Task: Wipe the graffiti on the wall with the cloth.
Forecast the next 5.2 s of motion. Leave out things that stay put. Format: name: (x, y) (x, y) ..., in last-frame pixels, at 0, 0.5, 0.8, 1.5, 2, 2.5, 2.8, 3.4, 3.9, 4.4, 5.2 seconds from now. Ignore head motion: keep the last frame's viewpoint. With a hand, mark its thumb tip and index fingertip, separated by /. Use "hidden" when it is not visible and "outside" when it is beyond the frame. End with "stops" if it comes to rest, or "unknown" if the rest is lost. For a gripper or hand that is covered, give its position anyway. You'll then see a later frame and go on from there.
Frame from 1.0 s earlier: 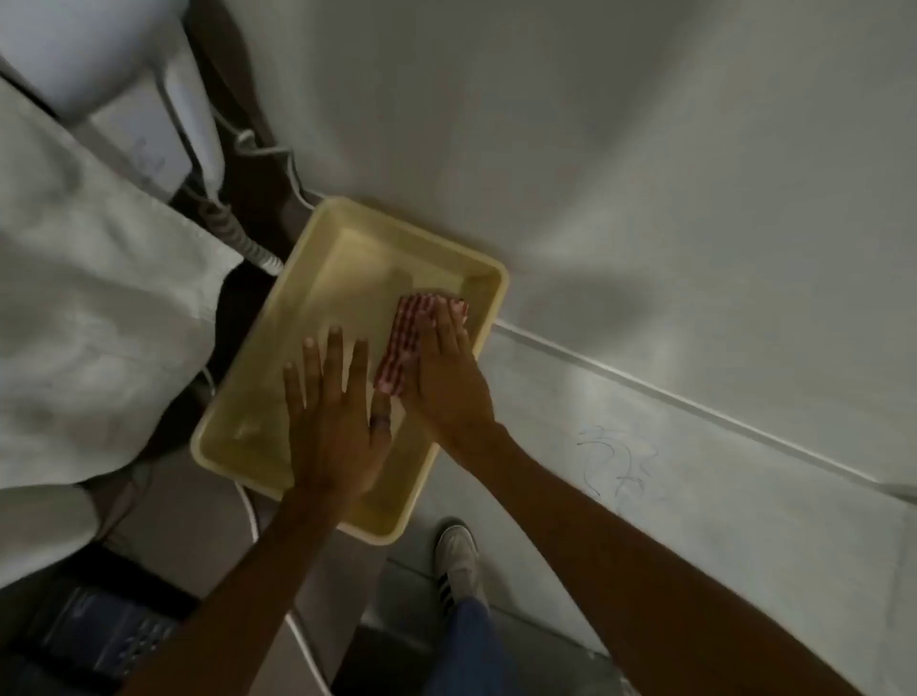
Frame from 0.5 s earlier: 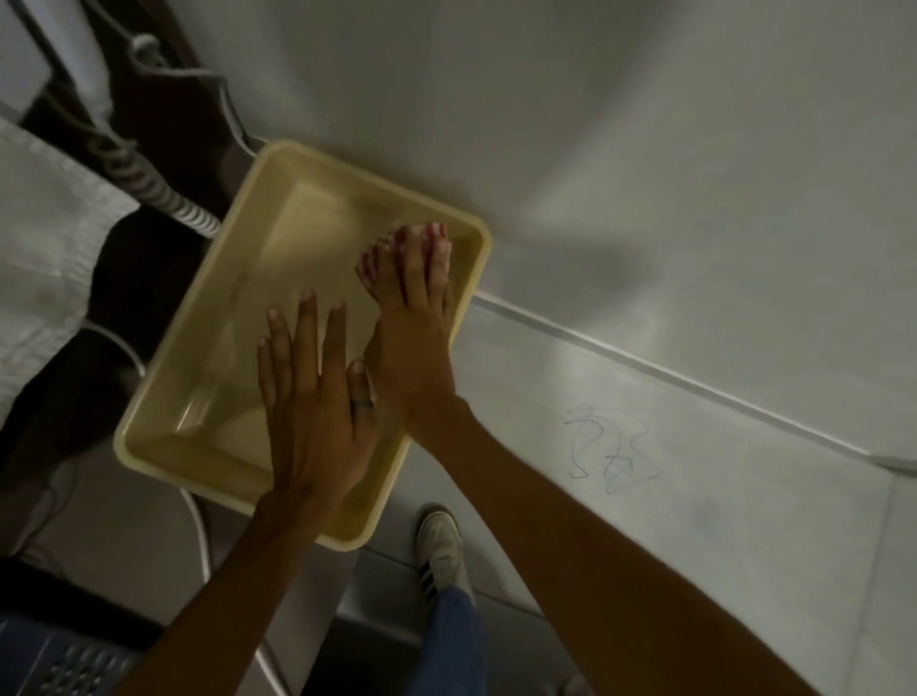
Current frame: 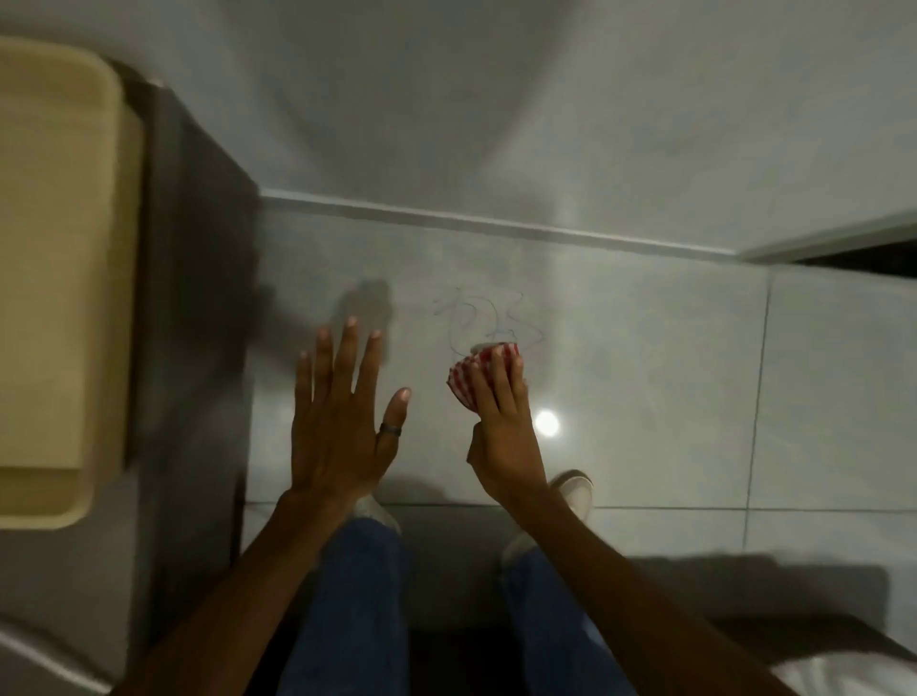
red and white checkered cloth: (483, 376) (533, 351) (533, 325) (519, 296) (494, 353) (491, 317) (472, 351) (462, 367) (437, 296) (445, 330) (483, 277)
left hand: (403, 390)/(367, 329) (450, 377)/(428, 342) (431, 355)/(413, 325) stops
right hand: (485, 419)/(484, 358) (523, 376)/(534, 340) (515, 335)/(534, 309) (505, 307)/(519, 279) (480, 368)/(488, 339) (477, 331)/(487, 302) (459, 368)/(466, 338) (451, 385)/(456, 354) (435, 314)/(431, 284) (439, 349)/(434, 319) (468, 290)/(477, 260)

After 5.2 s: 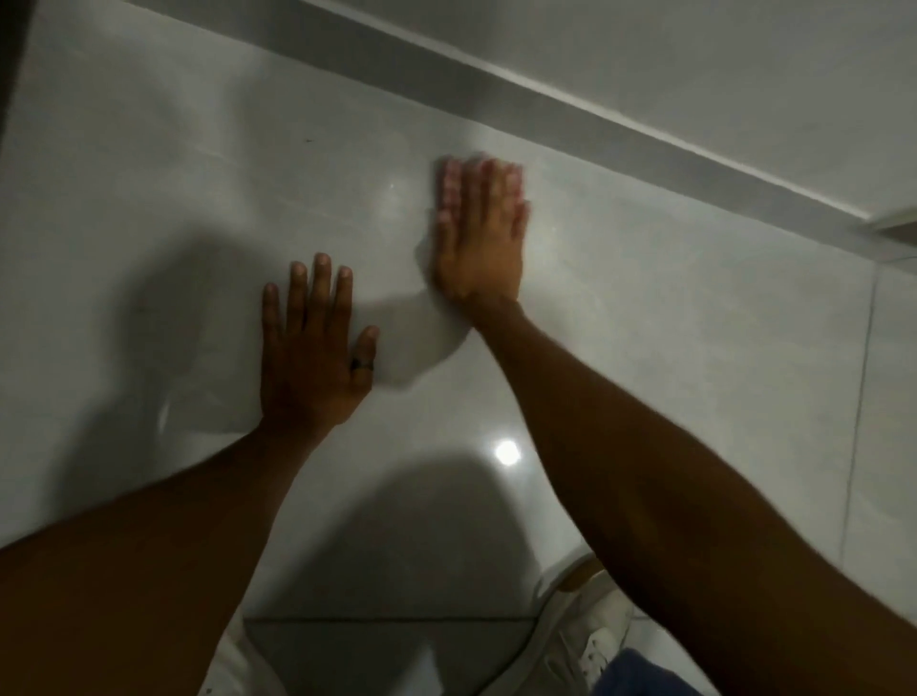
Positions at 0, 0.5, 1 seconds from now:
red and white checkered cloth: (480, 192) (494, 357) (439, 214)
right hand: (449, 211)/(472, 161) (481, 391)/(481, 343) (411, 282)/(431, 193)

